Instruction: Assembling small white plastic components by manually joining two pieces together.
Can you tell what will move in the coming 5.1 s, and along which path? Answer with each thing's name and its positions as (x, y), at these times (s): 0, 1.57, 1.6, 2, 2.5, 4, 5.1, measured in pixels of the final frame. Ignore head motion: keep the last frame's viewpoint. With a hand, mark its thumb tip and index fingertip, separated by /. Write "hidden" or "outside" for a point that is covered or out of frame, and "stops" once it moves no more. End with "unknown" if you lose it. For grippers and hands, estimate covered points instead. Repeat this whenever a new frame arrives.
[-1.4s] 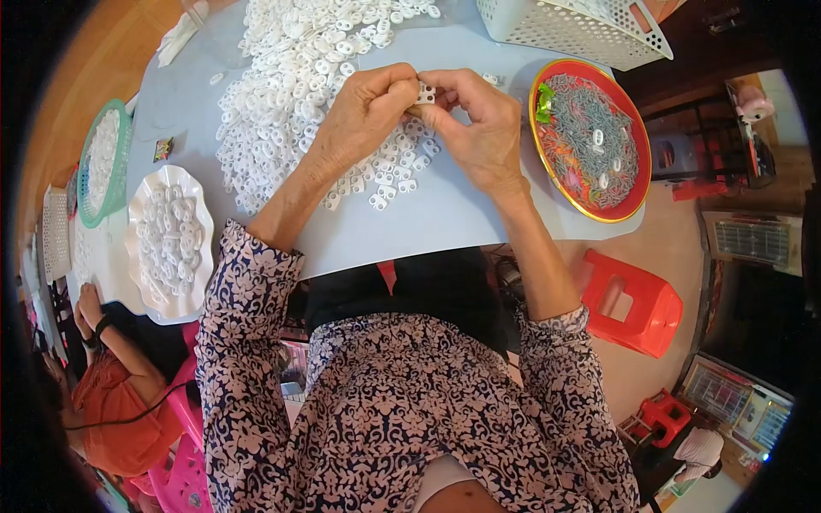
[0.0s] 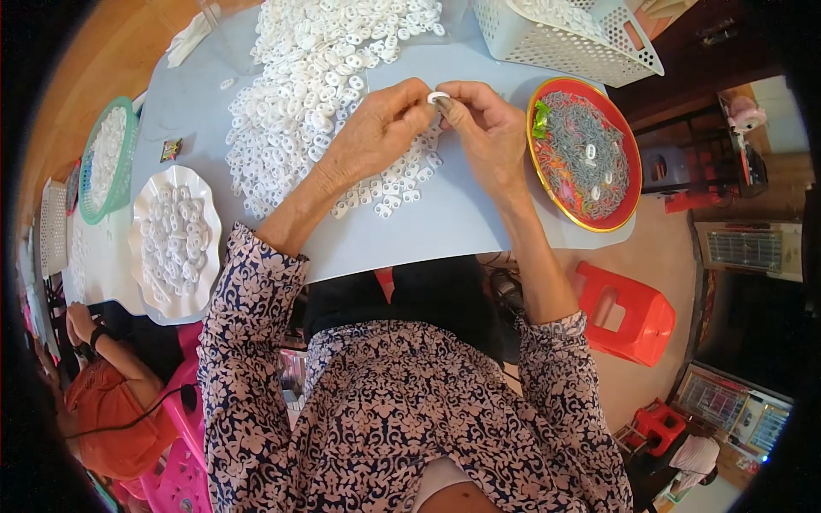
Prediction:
small white plastic insert: hidden hidden hidden (395, 74) (399, 85) (407, 94) (404, 91)
left hand: (423, 105)/(419, 120) (400, 86)/(406, 93) (401, 86)/(406, 92) (383, 72)/(398, 81) (390, 81)/(404, 94) (398, 93)/(409, 103) (398, 94)/(408, 101)
right hand: (443, 104)/(437, 92) (419, 80)/(424, 83) (419, 79)/(424, 83) (452, 93)/(456, 97) (465, 122)/(468, 118) (460, 106)/(458, 101) (418, 82)/(416, 69)

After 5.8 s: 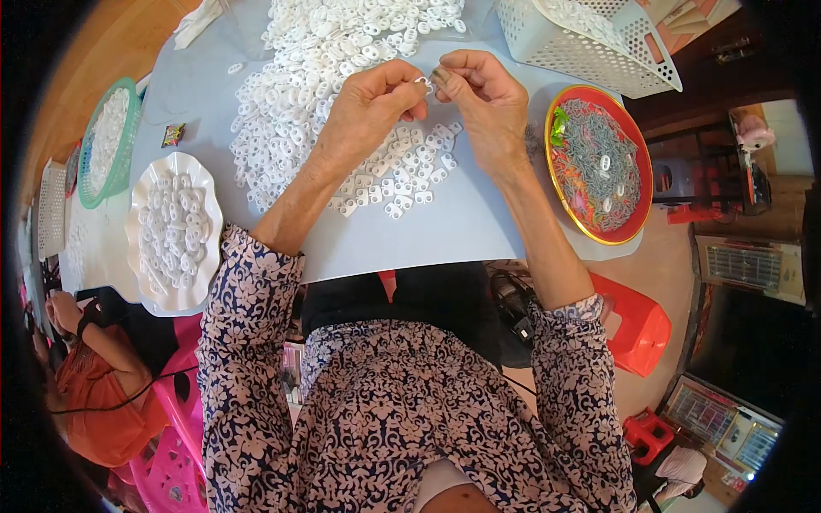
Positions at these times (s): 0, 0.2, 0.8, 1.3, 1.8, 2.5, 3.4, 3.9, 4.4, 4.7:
small white plastic insert: (425, 83) (426, 83) (424, 84) (432, 90) (430, 85) (453, 78) (451, 76) (440, 80) (424, 93) (419, 94)
white oval plastic shell: hidden hidden hidden hidden hidden (384, 103) (400, 99) (422, 81) (412, 69) (417, 74)
left hand: (421, 87)/(429, 97) (422, 86)/(431, 96) (420, 88)/(429, 96) (427, 98)/(437, 102) (424, 91)/(435, 93) (392, 61)/(407, 65) (386, 101)/(404, 83) (411, 81)/(413, 77) (396, 65)/(408, 75) (398, 73)/(411, 86)
right hand: (442, 76)/(441, 62) (440, 77)/(441, 64) (439, 78)/(439, 67) (442, 82)/(438, 85) (449, 71)/(441, 77) (455, 72)/(449, 77) (452, 73)/(446, 73) (449, 77)/(439, 74) (438, 88)/(430, 74) (431, 93)/(431, 74)

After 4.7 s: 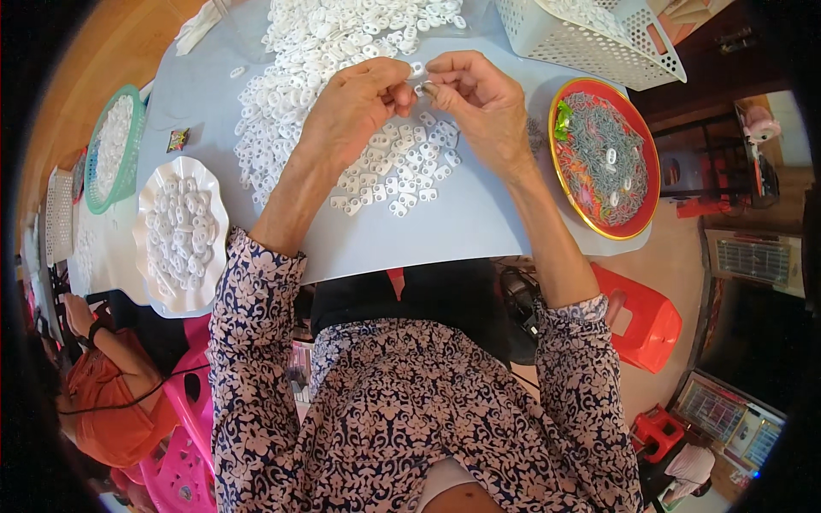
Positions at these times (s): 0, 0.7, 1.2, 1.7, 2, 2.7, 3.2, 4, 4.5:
white oval plastic shell: (416, 69) (424, 69) (423, 66) (425, 69) (424, 72) (428, 80) (430, 86) (430, 82) (435, 65)
left hand: (397, 69)/(411, 82) (409, 71)/(419, 83) (410, 65)/(427, 81) (411, 68)/(422, 85) (411, 69)/(422, 86) (413, 72)/(420, 94) (415, 77)/(416, 105) (420, 81)/(416, 106) (422, 83)/(423, 95)
right hand: (431, 89)/(431, 69) (436, 83)/(434, 58) (432, 83)/(435, 61) (435, 86)/(438, 63) (432, 89)/(434, 62) (418, 101)/(426, 72) (420, 102)/(432, 80) (434, 93)/(429, 79) (444, 69)/(439, 68)

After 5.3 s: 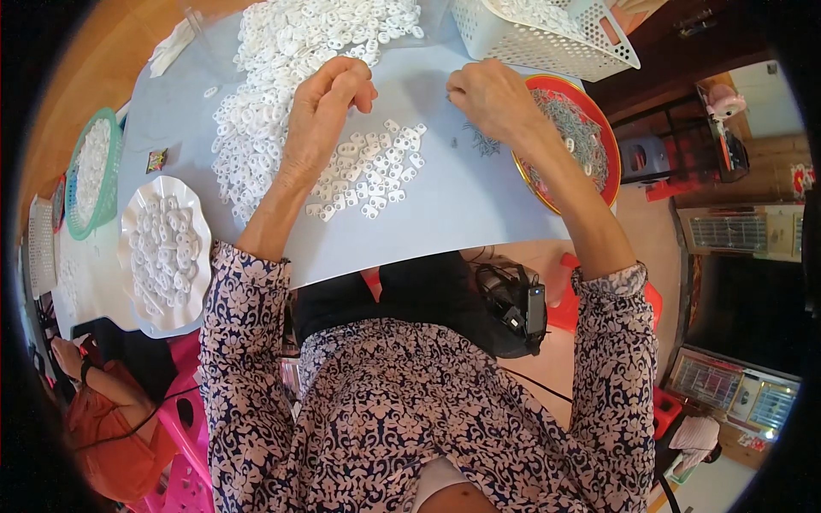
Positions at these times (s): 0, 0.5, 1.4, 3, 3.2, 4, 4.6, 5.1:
small white plastic insert: hidden hidden hidden (389, 127) (391, 122) (398, 92) (403, 97) (404, 103)
left hand: (357, 70)/(369, 87) (346, 62)/(361, 75) (331, 57)/(347, 65) (382, 133)/(391, 124) (383, 132)/(387, 126) (391, 89)/(400, 96) (396, 91)/(400, 101) (394, 94)/(400, 105)
right hand: (461, 92)/(462, 93) (461, 96)/(460, 97) (457, 100)/(455, 99) (421, 93)/(422, 83) (418, 94)/(415, 82) (419, 87)/(412, 77) (417, 89)/(417, 73) (413, 95)/(411, 85)

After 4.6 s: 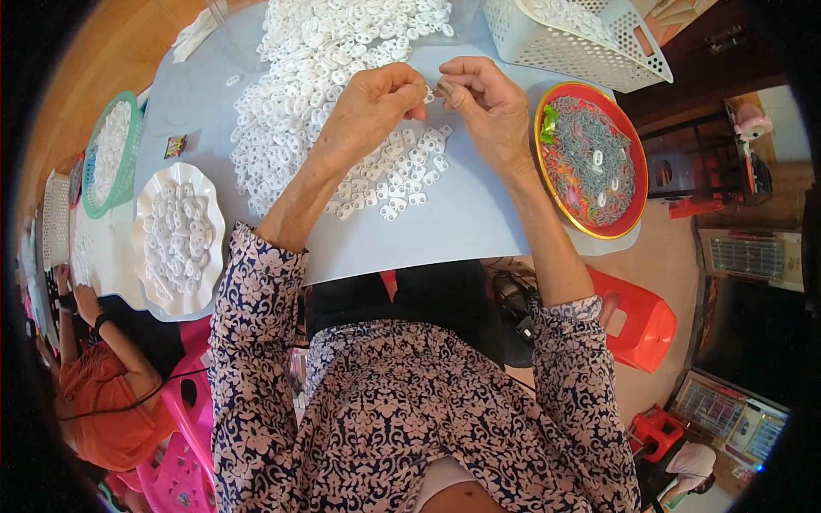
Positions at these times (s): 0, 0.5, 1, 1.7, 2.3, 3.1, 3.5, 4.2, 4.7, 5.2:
small white plastic insert: (428, 95) (429, 101) (441, 102) (442, 99) (437, 96) (445, 86) (445, 83) (441, 85) (433, 90) (427, 99)
left hand: (422, 88)/(426, 99) (420, 92)/(425, 103) (433, 101)/(437, 105) (431, 101)/(435, 105) (429, 97)/(435, 103) (395, 85)/(388, 87) (413, 78)/(416, 82) (418, 74)/(426, 74) (410, 71)/(421, 76) (411, 73)/(420, 81)
right hand: (444, 88)/(444, 71) (440, 94)/(437, 83) (442, 90)/(446, 98) (444, 88)/(447, 96) (444, 85)/(444, 94) (447, 85)/(445, 86) (453, 83)/(446, 84) (450, 82)/(440, 80) stops

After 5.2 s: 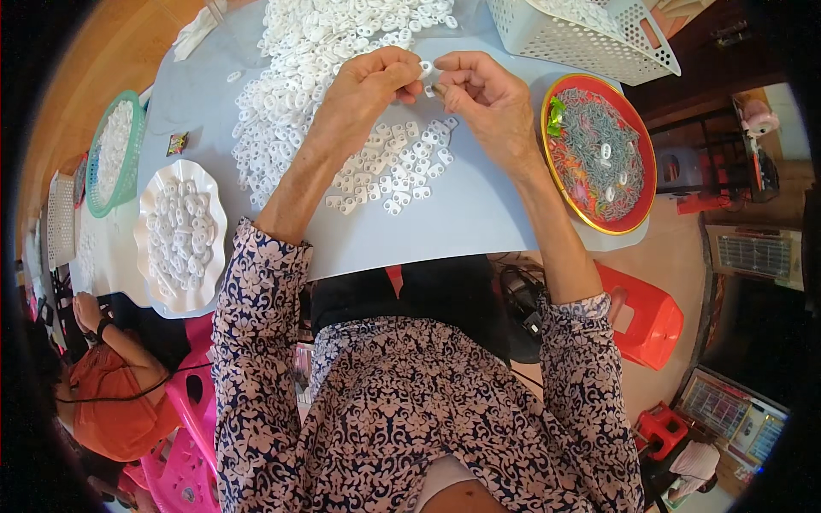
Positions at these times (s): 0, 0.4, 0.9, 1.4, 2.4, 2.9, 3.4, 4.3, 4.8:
white oval plastic shell: (425, 69) (427, 69) (438, 66) (435, 71) (448, 89) (443, 70) outside hidden hidden
small white plastic insert: hidden hidden hidden hidden hidden hidden (503, 91) (447, 101) (436, 77)
left hand: (413, 66)/(423, 74) (415, 68)/(426, 73) (423, 65)/(435, 85) (419, 68)/(426, 92) (433, 82)/(428, 110) (430, 79)/(425, 98) (340, 34)/(363, 42) (413, 69)/(420, 81) (429, 80)/(439, 87)
right hand: (445, 88)/(440, 68) (444, 89)/(437, 65) (448, 83)/(444, 58) (432, 93)/(435, 65) (435, 99)/(446, 87) (449, 76)/(441, 67) outside (464, 109)/(467, 104) (448, 78)/(452, 87)

